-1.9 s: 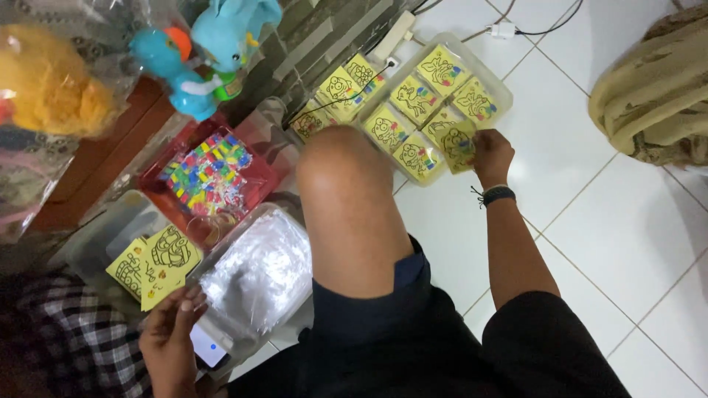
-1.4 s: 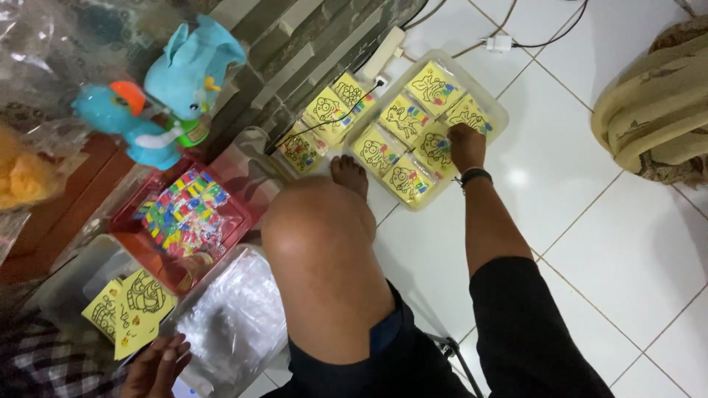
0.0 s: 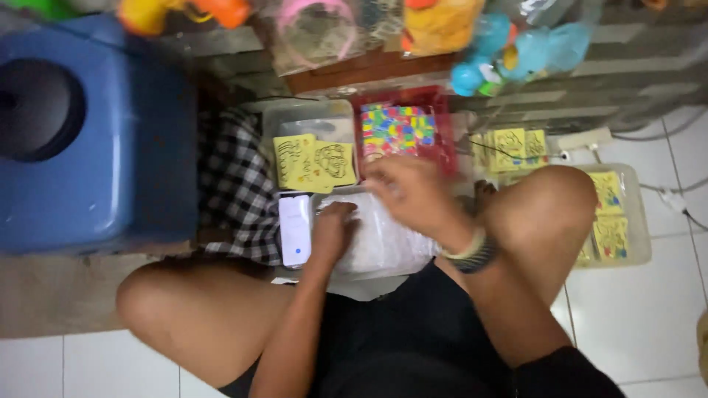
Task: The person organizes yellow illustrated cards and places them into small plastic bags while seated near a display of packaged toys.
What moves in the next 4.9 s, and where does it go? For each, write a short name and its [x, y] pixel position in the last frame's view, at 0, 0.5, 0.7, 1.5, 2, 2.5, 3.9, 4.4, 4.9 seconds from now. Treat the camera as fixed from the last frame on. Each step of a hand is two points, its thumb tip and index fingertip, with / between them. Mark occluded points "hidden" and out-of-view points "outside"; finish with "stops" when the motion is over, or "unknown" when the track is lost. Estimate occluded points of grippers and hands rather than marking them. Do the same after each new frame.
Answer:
small clear plastic bag: hidden hidden [346, 225] [347, 226] [344, 214] [345, 206] [343, 209] [337, 225] [338, 209]
left hand: [356, 223]/[356, 209] [352, 223]/[360, 222] [347, 226]/[351, 230] [334, 232]/[339, 230] [346, 220]/[340, 189] [337, 205]/[335, 196] [337, 205]/[338, 197] [346, 208]/[353, 216] [326, 214]/[335, 197]
right hand: [364, 185]/[362, 175] [356, 201]/[350, 192] [345, 220]/[337, 207] [357, 228]/[354, 219] [348, 193]/[344, 187] [347, 190]/[347, 174] [344, 206]/[344, 194] [334, 234]/[338, 219] [339, 198]/[342, 194]

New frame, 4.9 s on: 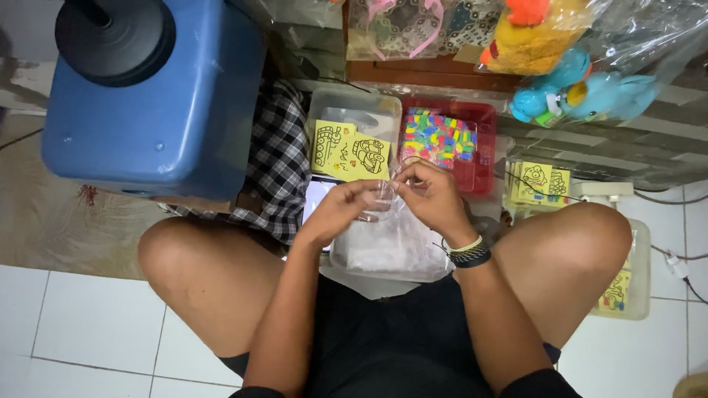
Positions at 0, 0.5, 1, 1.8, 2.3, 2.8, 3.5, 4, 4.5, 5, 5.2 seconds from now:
yellow card with car drawing: [370, 156] [370, 156] [370, 156] [362, 153] [364, 154] [362, 153] [423, 136] [418, 135] [415, 149] [418, 142] [407, 160]
small clear plastic bag: [383, 199] [328, 151] [327, 153] [332, 155] [329, 152] [324, 149] [364, 167] [395, 183] [392, 193] stops
left hand: [369, 201]/[379, 186] [322, 165]/[319, 152] [318, 168]/[317, 154] [320, 167]/[321, 155] [315, 163]/[316, 152] [315, 163]/[314, 153] [351, 176]/[350, 167] [377, 198]/[380, 185] [376, 194]/[384, 183] stops
right hand: [390, 188]/[394, 185] [391, 183]/[386, 174] [370, 184]/[361, 162] [356, 175]/[359, 169] [353, 182]/[361, 181] [361, 175]/[357, 174] [459, 142]/[471, 113] [452, 130]/[454, 130] [443, 139]/[443, 123] [453, 131]/[452, 112] [432, 143]/[436, 118]

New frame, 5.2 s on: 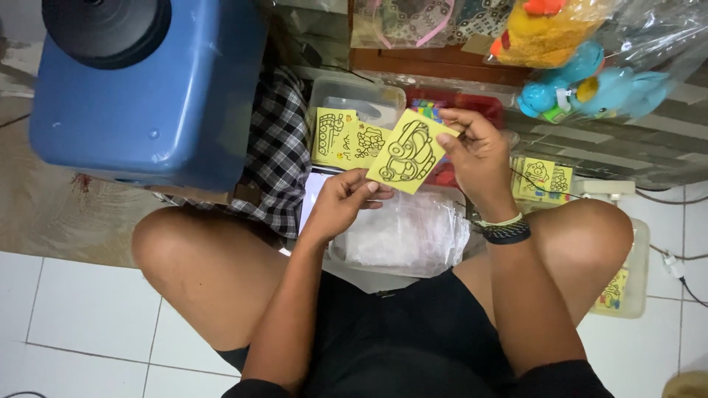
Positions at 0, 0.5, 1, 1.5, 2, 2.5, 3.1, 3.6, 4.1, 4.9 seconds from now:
yellow card with car drawing: [409, 153] [384, 182] [376, 198] [380, 202] [362, 172] [361, 171] [385, 184] [390, 187] [397, 190] [400, 195]
small clear plastic bag: [396, 182] [386, 179] [380, 182] [382, 191] [365, 156] [363, 154] [392, 168] [398, 174] [402, 179] [404, 183]
strip of multicolored packets: hidden hidden hidden hidden hidden [452, 131] [441, 129] [421, 158] [404, 176] [402, 188]
left hand: [371, 186]/[381, 177] [372, 186]/[375, 181] [371, 185]/[374, 184] [380, 190]/[383, 179] [359, 175]/[357, 169] [359, 175]/[357, 166] [378, 191]/[375, 189] [384, 197]/[380, 197] [393, 197]/[390, 196] [398, 198]/[397, 195]
right hand: [436, 135]/[441, 110] [404, 162]/[404, 156] [401, 165]/[403, 143] [396, 177]/[394, 174] [435, 163]/[436, 150] [447, 147]/[443, 146] [465, 123]/[465, 117] [426, 147]/[425, 144] [410, 161]/[409, 154] [407, 184]/[411, 178]

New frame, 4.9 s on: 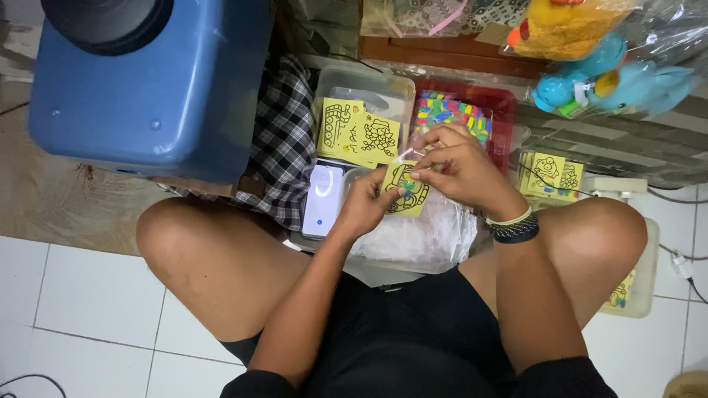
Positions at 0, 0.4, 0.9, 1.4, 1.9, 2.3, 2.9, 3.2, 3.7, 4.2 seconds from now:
yellow card with car drawing: [406, 189] [410, 187] [408, 186] [401, 177] [353, 111] [355, 117] [346, 126] [345, 124] [347, 124] [371, 147]
small clear plastic bag: [410, 177] [415, 172] [412, 173] [408, 163] [359, 87] [359, 94] [349, 101] [348, 99] [350, 100] [376, 127]
strip of multicolored packets: [408, 182] [412, 186] [408, 193] [399, 189] [350, 132] [352, 136] [345, 144] [345, 143] [347, 143] [369, 165]
thin wooden stick: hidden hidden hidden hidden hidden hidden hidden hidden [430, 145] [445, 134]
left hand: [404, 193]/[403, 189] [408, 193]/[406, 189] [410, 192]/[406, 186] [400, 184]/[395, 180] [350, 123]/[349, 112] [351, 124]/[346, 120] [346, 131]/[340, 126] [344, 128]/[339, 124] [344, 127]/[341, 122] [368, 154]/[362, 144]
right hand: [413, 178]/[418, 172] [420, 175]/[423, 168] [418, 174]/[421, 177] [446, 135]/[446, 121] [416, 163]/[421, 152] [428, 150]/[422, 146] [414, 174]/[420, 150] [431, 165]/[427, 164] [436, 160]/[432, 158] [453, 122]/[457, 123]

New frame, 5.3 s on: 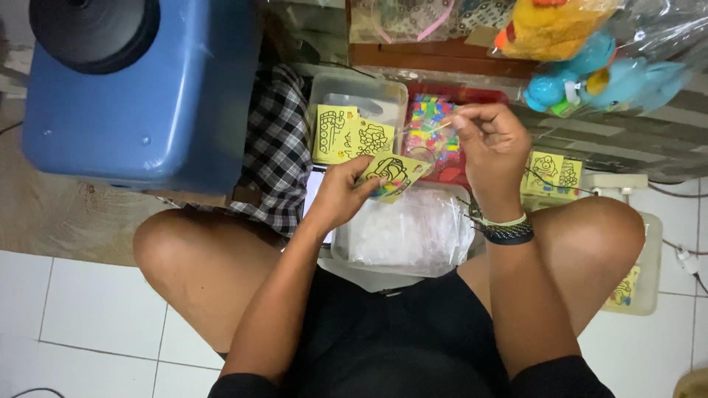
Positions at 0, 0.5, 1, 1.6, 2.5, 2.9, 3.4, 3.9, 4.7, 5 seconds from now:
yellow card with car drawing: [393, 175] [392, 176] [395, 176] [387, 172] [379, 169] [378, 171] [385, 176] [377, 174] [381, 173] [387, 175]
small clear plastic bag: [402, 165] [402, 166] [404, 165] [392, 155] [381, 160] [379, 162] [388, 161] [379, 161] [381, 170] [387, 175]
thin wooden stick: [441, 125] [459, 120] [421, 154] hidden hidden hidden hidden hidden hidden hidden
left hand: [380, 186]/[382, 174] [378, 185]/[384, 174] [381, 185]/[385, 172] [384, 179]/[381, 167] [372, 157]/[375, 149] [367, 151]/[376, 142] [377, 164]/[381, 154] [365, 158]/[368, 137] [364, 160]/[360, 152] [366, 168]/[366, 156]
right hand: [454, 118]/[461, 114] [479, 110]/[485, 110] [424, 146]/[428, 134] [415, 138]/[418, 121] [399, 151]/[397, 158] [402, 145]/[397, 160] [414, 134]/[402, 149] [397, 153]/[400, 126] [396, 158]/[396, 156] [409, 145]/[407, 139]

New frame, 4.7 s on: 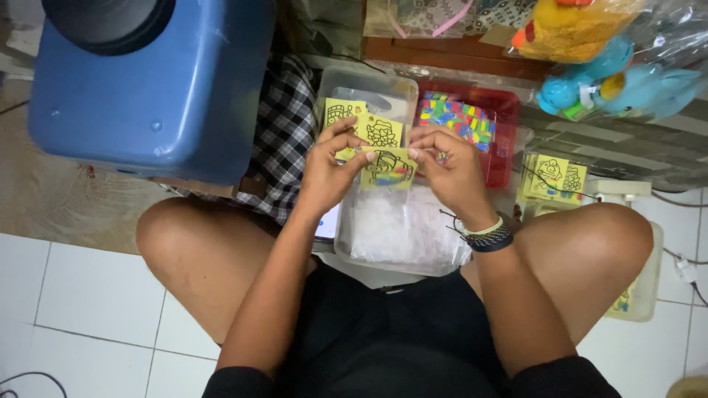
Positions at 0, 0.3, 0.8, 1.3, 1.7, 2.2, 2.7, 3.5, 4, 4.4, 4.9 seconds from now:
yellow card with car drawing: [388, 167] [394, 169] [392, 159] [395, 152] [459, 129] [706, 256] [577, 255] [537, 263] hidden hidden hidden
small clear plastic bag: [388, 165] [394, 169] [392, 159] [395, 152] [459, 129] [706, 256] [577, 255] [537, 263] hidden hidden hidden
strip of multicolored packets: [391, 177] [396, 185] [396, 177] [402, 169] [474, 153] [692, 271] [569, 267] hidden hidden hidden hidden
small clear plastic bag: hidden hidden hidden hidden hidden hidden hidden hidden hidden [392, 200] [396, 171]
left hand: [371, 153]/[368, 145] [374, 162]/[373, 149] [369, 152]/[364, 145] [369, 148]/[363, 140] [381, 158]/[377, 141] [384, 199]/[388, 183] [378, 220]/[378, 204] [382, 224]/[387, 209] [374, 210]/[379, 205] [373, 206]/[396, 175] [367, 174]/[371, 155]
right hand: [405, 153]/[405, 150] [419, 140]/[416, 134] [414, 144]/[416, 136] [410, 149]/[414, 137] [479, 133]/[489, 116] outside [587, 263]/[591, 265] [523, 245]/[541, 239] [680, 211]/[682, 222] [432, 160]/[429, 122] [420, 148]/[420, 139]

